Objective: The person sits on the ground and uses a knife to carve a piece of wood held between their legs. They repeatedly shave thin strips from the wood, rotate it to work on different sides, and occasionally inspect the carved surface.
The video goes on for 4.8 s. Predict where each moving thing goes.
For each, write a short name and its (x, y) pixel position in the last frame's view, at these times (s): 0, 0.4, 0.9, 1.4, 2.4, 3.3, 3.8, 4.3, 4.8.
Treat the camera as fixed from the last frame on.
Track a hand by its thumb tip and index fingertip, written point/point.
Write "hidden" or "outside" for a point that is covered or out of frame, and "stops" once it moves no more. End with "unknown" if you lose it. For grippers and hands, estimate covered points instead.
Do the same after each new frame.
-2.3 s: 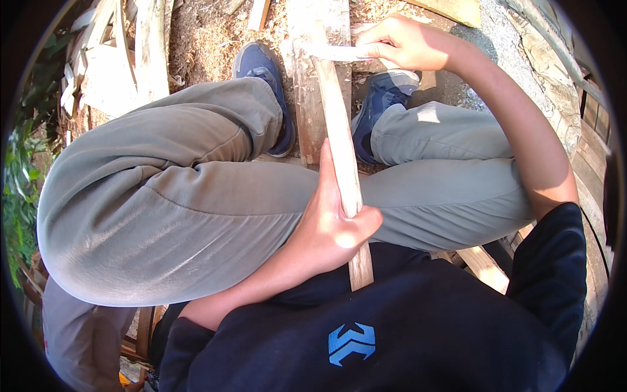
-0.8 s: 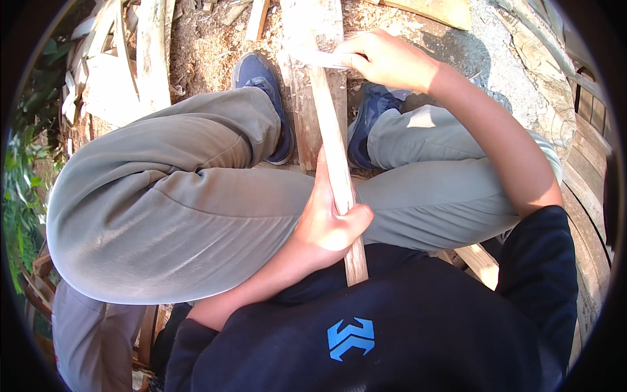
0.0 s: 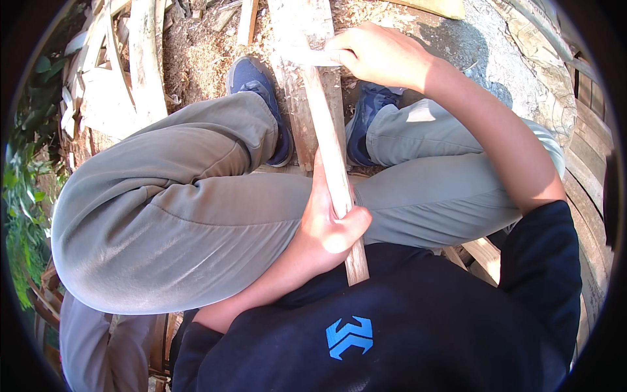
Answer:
small carving knife: (331, 58) (334, 58) (338, 57) (348, 63) (342, 71) (345, 64) (320, 75) (345, 55) (343, 61)
left hand: (361, 215)/(330, 143) (360, 215)/(325, 142) (359, 215)/(324, 143) (358, 215)/(324, 146) (354, 210)/(338, 161) (354, 211)/(338, 165) (354, 209)/(348, 175) (354, 211)/(350, 178) (358, 210)/(348, 172)
right hand: (340, 53)/(343, 58) (344, 55)/(349, 60) (345, 47)/(350, 49) (354, 61)/(362, 66) (349, 62)/(356, 68) (350, 55)/(358, 62) (335, 69)/(327, 72) (350, 50)/(348, 52) (353, 60)/(352, 65)

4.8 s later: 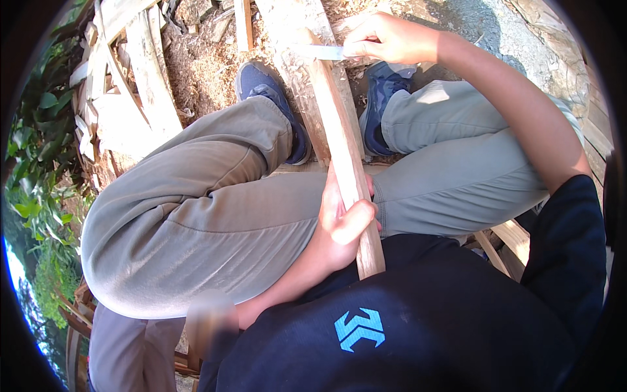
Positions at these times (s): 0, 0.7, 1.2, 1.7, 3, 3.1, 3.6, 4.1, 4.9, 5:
small carving knife: (343, 53) (348, 43) (342, 54) (350, 59) (358, 51) (354, 52) (348, 56) (355, 42) (343, 54) (344, 54)
right hand: (352, 51)/(353, 55) (350, 41)/(353, 48) (349, 51)/(349, 54) (357, 58)/(355, 60) (347, 41)/(362, 52) (343, 44)/(361, 55) (343, 48)/(366, 55) (355, 37)/(374, 43) (347, 48)/(347, 50) (349, 46)/(349, 48)

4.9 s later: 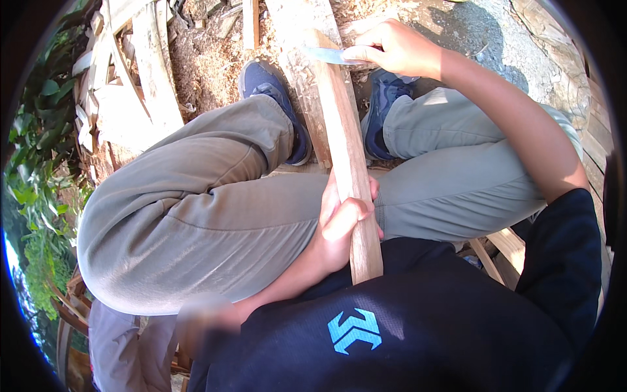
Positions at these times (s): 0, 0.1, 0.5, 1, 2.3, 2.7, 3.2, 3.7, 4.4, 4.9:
small carving knife: (349, 58) (350, 58) (339, 51) (351, 60) (338, 50) (339, 77) (323, 83) (335, 58) (339, 58) (348, 90)
right hand: (353, 52)/(353, 54) (355, 50)/(355, 52) (345, 48)/(347, 49) (357, 53)/(363, 55) (341, 43)/(341, 47) (342, 68)/(343, 71) (335, 76)/(334, 80) (344, 55)/(341, 56) (341, 54)/(350, 56) (351, 85)/(356, 92)

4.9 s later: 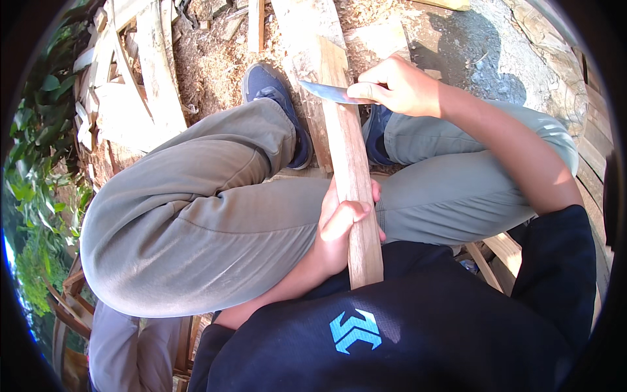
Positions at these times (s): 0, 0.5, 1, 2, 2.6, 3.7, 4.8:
long pale wooden stick: (350, 162) (353, 160) (354, 159) (366, 153) (364, 154) (360, 166) (353, 166)
small carving knife: (351, 96) (342, 67) (350, 66) (380, 95) (368, 79) (359, 77) (360, 89)
left hand: (363, 208)/(367, 173) (369, 208)/(369, 171) (371, 210)/(369, 169) (393, 208)/(372, 150) (391, 208)/(374, 150) (378, 205)/(377, 177) (365, 202)/(372, 179)
right hand: (355, 91)/(359, 98) (346, 66)/(349, 67) (354, 62)/(355, 61) (411, 133)/(390, 100) (400, 112)/(375, 76) (388, 128)/(371, 83) (399, 126)/(369, 91)

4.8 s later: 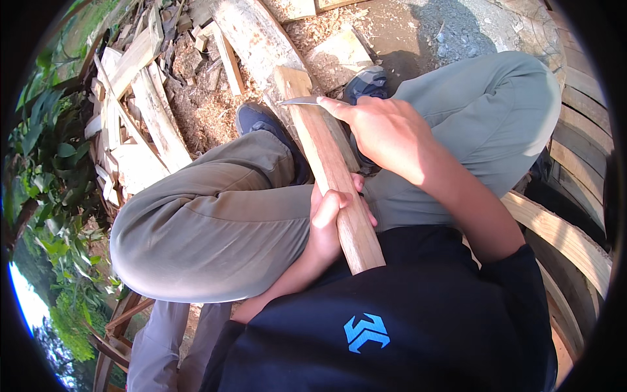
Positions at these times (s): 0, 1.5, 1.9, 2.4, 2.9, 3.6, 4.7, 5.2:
long pale wooden stick: (329, 168) (335, 159) (348, 164) (348, 166) (349, 164) (348, 167) (344, 166) (339, 164)
small carving knife: (320, 101) (323, 101) (339, 102) (328, 104) (335, 103) (315, 86) (321, 95) (319, 88)
left hand: (345, 195)/(354, 176) (364, 184)/(331, 153) (368, 178)/(327, 156) (370, 189)/(333, 159) (373, 190)/(329, 156) (374, 190)/(327, 151) (371, 192)/(325, 154) (364, 197)/(337, 153)
right hand: (365, 122)/(329, 100) (363, 112)/(331, 96) (384, 122)/(348, 100) (374, 126)/(335, 101) (379, 122)/(343, 99) (353, 106)/(320, 85) (362, 113)/(329, 92) (346, 102)/(321, 83)

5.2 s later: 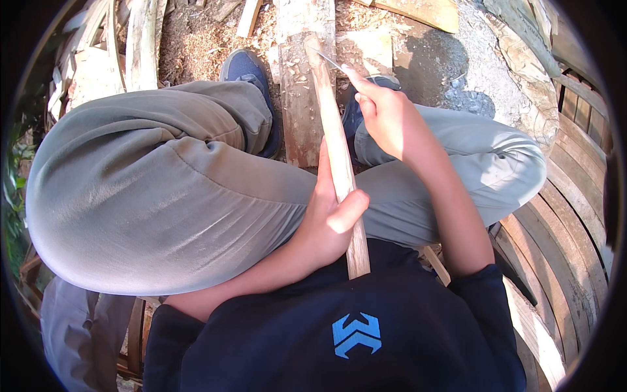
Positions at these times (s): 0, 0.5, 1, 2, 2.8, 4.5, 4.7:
long pale wooden stick: (338, 155) (332, 162) (330, 161) (330, 168) (338, 162) (331, 165) (331, 163)
small carving knife: (345, 71) (327, 79) (339, 91) (346, 114) (350, 76) (332, 84) (338, 87)
left hand: (360, 199)/(332, 141) (350, 192)/(341, 163) (347, 195)/(337, 169) (344, 194)/(340, 174) (358, 194)/(347, 168) (343, 197)/(348, 180) (343, 196)/(347, 180)
right hand: (365, 97)/(348, 67) (348, 119)/(334, 79) (358, 130)/(345, 91) (378, 161)/(357, 115) (377, 116)/(361, 71) (356, 125)/(341, 85) (358, 124)/(344, 84)

